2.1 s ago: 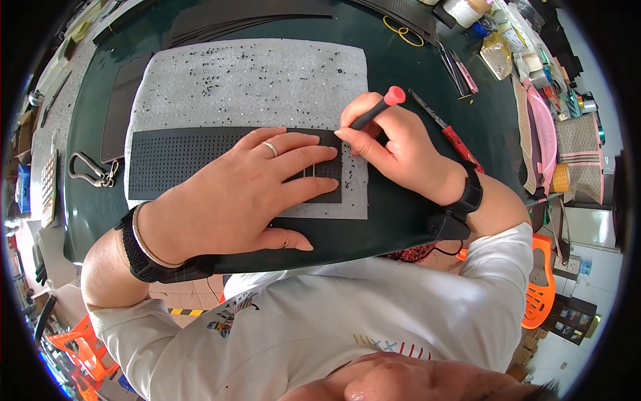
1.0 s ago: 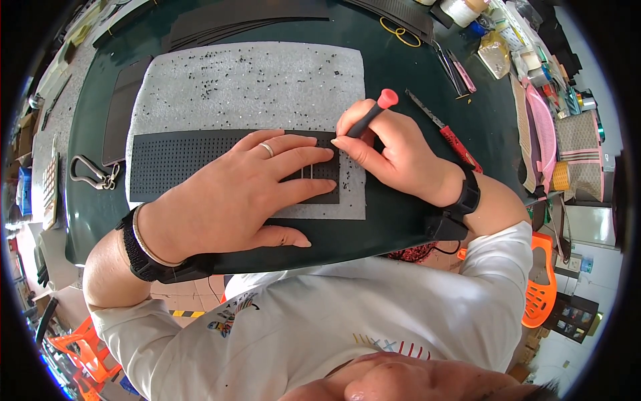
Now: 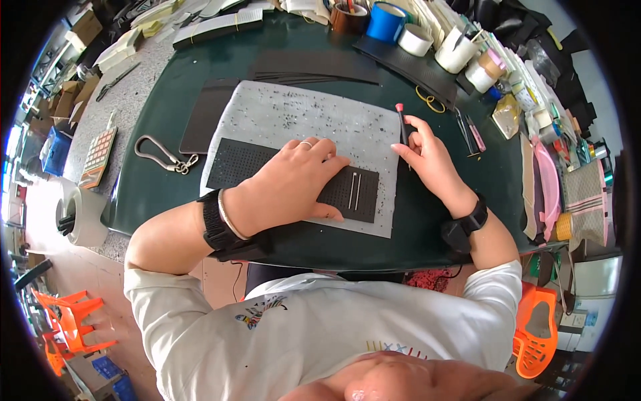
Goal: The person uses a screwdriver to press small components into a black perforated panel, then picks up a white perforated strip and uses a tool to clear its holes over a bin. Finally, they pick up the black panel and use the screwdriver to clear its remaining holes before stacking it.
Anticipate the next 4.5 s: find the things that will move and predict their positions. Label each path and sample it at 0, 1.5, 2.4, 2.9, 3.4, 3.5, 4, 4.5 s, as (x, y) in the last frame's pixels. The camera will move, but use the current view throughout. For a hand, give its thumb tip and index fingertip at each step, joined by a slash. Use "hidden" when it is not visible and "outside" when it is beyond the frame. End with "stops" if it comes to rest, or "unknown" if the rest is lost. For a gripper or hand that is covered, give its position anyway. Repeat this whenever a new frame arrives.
black screwdriver with red cap: (404, 134) (425, 142) (425, 142) (425, 142) (425, 142) (425, 142) (425, 142) hidden
black-and-white perforated strip: (292, 180) (248, 21) (482, 301) (479, 315) (468, 301) (461, 299) (439, 275) (438, 270)
red-handled scraping blade: (456, 183) (456, 183) (492, 217) (481, 325) (469, 319) (466, 315) (421, 301) (426, 300)
left hand: (335, 214)/(342, 163) (207, 3)/outside (468, 265)/(483, 268) (476, 294)/(485, 298) (452, 297)/(450, 298) (448, 296)/(447, 297) (427, 283)/(430, 282) (426, 281)/(431, 278)
right hand: (396, 149)/(402, 126) (382, 192)/(381, 182) (485, 236)/(491, 232) (476, 320)/(467, 320) (464, 312)/(459, 313) (461, 308)/(456, 309) (424, 303)/(421, 303) (422, 301)/(417, 303)

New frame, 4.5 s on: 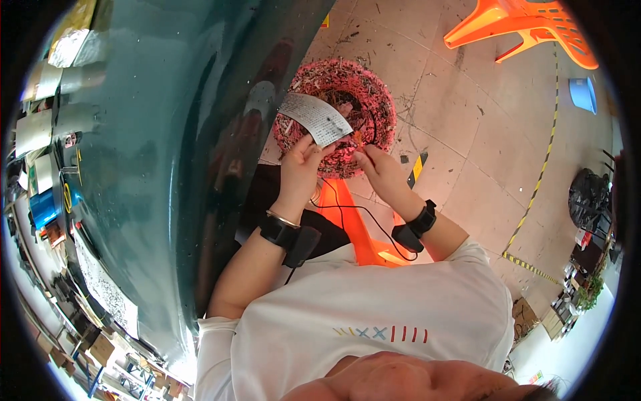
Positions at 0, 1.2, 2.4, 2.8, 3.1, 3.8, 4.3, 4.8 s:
black-and-white perforated strip: (316, 115) (316, 100) (326, 116) (325, 121) (314, 113) (304, 112) (301, 118) (301, 118)
red-handled scraping blade: (359, 148) (351, 156) (368, 135) (367, 125) (340, 159) (355, 150) (360, 142) (349, 155)
right hand: (353, 158)/(358, 158) (353, 162)/(341, 175) (363, 135)/(357, 142) (359, 130)/(355, 138) (348, 164)/(343, 174) (354, 154)/(352, 153) (362, 143)/(357, 147) (355, 155)/(345, 168)

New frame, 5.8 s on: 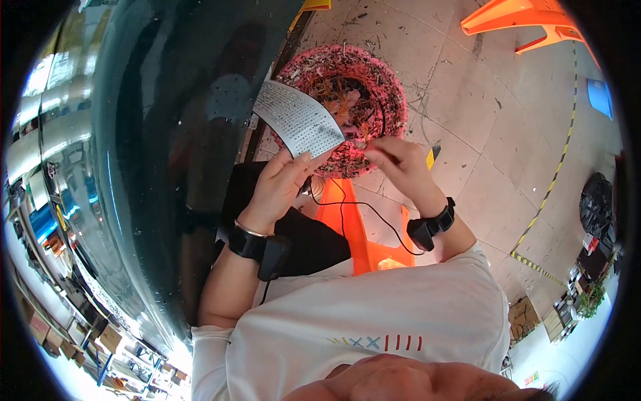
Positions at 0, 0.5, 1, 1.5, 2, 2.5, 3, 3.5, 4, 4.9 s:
black-and-white perforated strip: (297, 116) (306, 117) (302, 110) (309, 127) (313, 129) (315, 136) (316, 130) (315, 127) (311, 129) (297, 122)
red-handled scraping blade: (361, 145) (359, 128) (340, 150) (334, 165) (345, 151) (348, 144) (346, 147) (349, 129) (331, 166) (341, 164)
left hand: (304, 154)/(319, 133) (303, 157)/(312, 136) (313, 159)/(316, 131) (309, 156)/(311, 135) (309, 156)/(313, 142) (308, 155)/(309, 135) (310, 156)/(311, 132) (313, 179)/(319, 151) (307, 180)/(314, 151) (296, 172)/(301, 142)
right hand: (369, 151)/(369, 143) (349, 141)/(343, 142) (323, 161)/(322, 165) (341, 165)/(342, 158) (349, 159)/(352, 153) (344, 156)/(343, 160) (343, 149)/(346, 168) (338, 146)/(338, 152) (338, 170)/(341, 168) (339, 169)/(334, 175)

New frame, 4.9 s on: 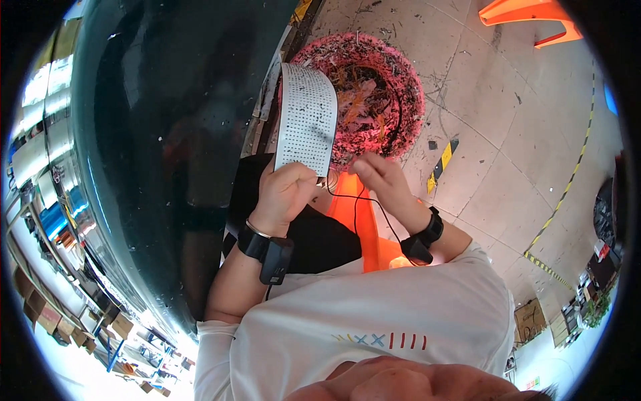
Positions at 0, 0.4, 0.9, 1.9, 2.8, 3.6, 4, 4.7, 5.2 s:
black-and-white perforated strip: (307, 116) (302, 117) (314, 120) (324, 131) (321, 132) (325, 135) stops
red-handled scraping blade: (355, 159) (357, 153) (346, 151) (368, 136) (356, 141) (370, 131) (349, 152) (374, 136) (356, 174)
left hand: (307, 169)/(312, 137) (302, 166)/(305, 134) (312, 174)/(318, 143) (323, 177)/(333, 142) (318, 169)/(324, 132) (316, 171)/(325, 133) (314, 170)/(321, 132) (309, 166)/(313, 128) (310, 163)/(316, 124)
right hand: (353, 165)/(348, 171) (356, 165)/(353, 167) (354, 153)/(350, 160) (357, 154)/(361, 151) (354, 154)/(357, 158) (363, 142)/(370, 148) (348, 160)/(353, 164) (369, 144)/(378, 147) (364, 168)/(373, 167)

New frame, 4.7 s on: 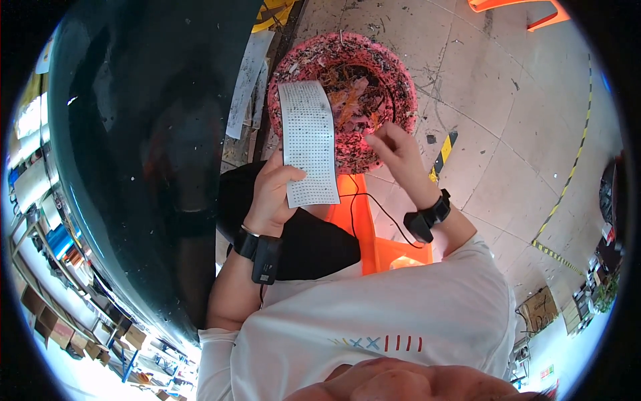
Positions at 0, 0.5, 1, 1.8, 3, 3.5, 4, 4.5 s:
black-and-white perforated strip: (309, 143) (313, 143) (314, 142) (312, 151) (323, 158) (327, 154) (322, 165) (319, 163)
red-handled scraping blade: (367, 136) (350, 176) (357, 158) (336, 169) (362, 140) (345, 159) (340, 173) (346, 170)
left hand: (301, 173)/(304, 133) (302, 170)/(306, 129) (307, 172)/(310, 131) (312, 172)/(321, 139) (318, 181)/(326, 141) (321, 182)/(330, 137) (317, 177)/(323, 142) (314, 174)/(320, 140)
right hand: (362, 145)/(372, 148) (358, 169)/(368, 168) (361, 158)/(371, 159) (345, 167)/(357, 168) (359, 157)/(368, 162) (359, 152)/(368, 158) (345, 173)/(355, 179) (351, 172)/(362, 172)

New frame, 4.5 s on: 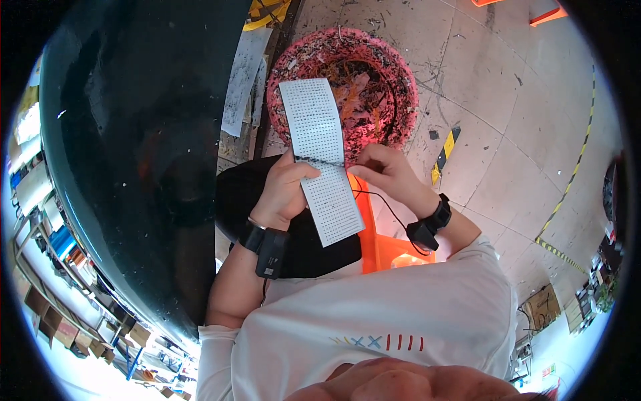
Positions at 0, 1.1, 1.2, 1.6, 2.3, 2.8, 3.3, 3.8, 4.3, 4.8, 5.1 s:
black-and-white perforated strip: (319, 161) (321, 156) (324, 162) (324, 172) (322, 184) (328, 189) (326, 183) (326, 186) (327, 188) (322, 186) (322, 183)
red-handled scraping blade: (347, 168) (344, 158) (355, 134) (340, 155) (343, 144) (340, 165) (348, 154) (354, 137) (350, 135) (346, 146) (348, 142)
left hand: (314, 173)/(321, 138) (316, 174)/(322, 133) (318, 174)/(325, 134) (314, 167)/(320, 130) (313, 168)/(321, 135) (316, 171)/(323, 137) (318, 170)/(325, 136) (318, 173)/(324, 134) (322, 175)/(321, 120) (320, 176)/(312, 116) (319, 173)/(310, 109)
right hand: (352, 171)/(364, 171) (353, 162)/(364, 161) (360, 142)/(371, 144) (345, 160)/(359, 159) (350, 150)/(360, 155) (344, 170)/(356, 171) (348, 163)/(360, 165) (353, 149)/(366, 151) (348, 148)/(361, 150) (347, 150)/(359, 152) (356, 136)/(367, 142)

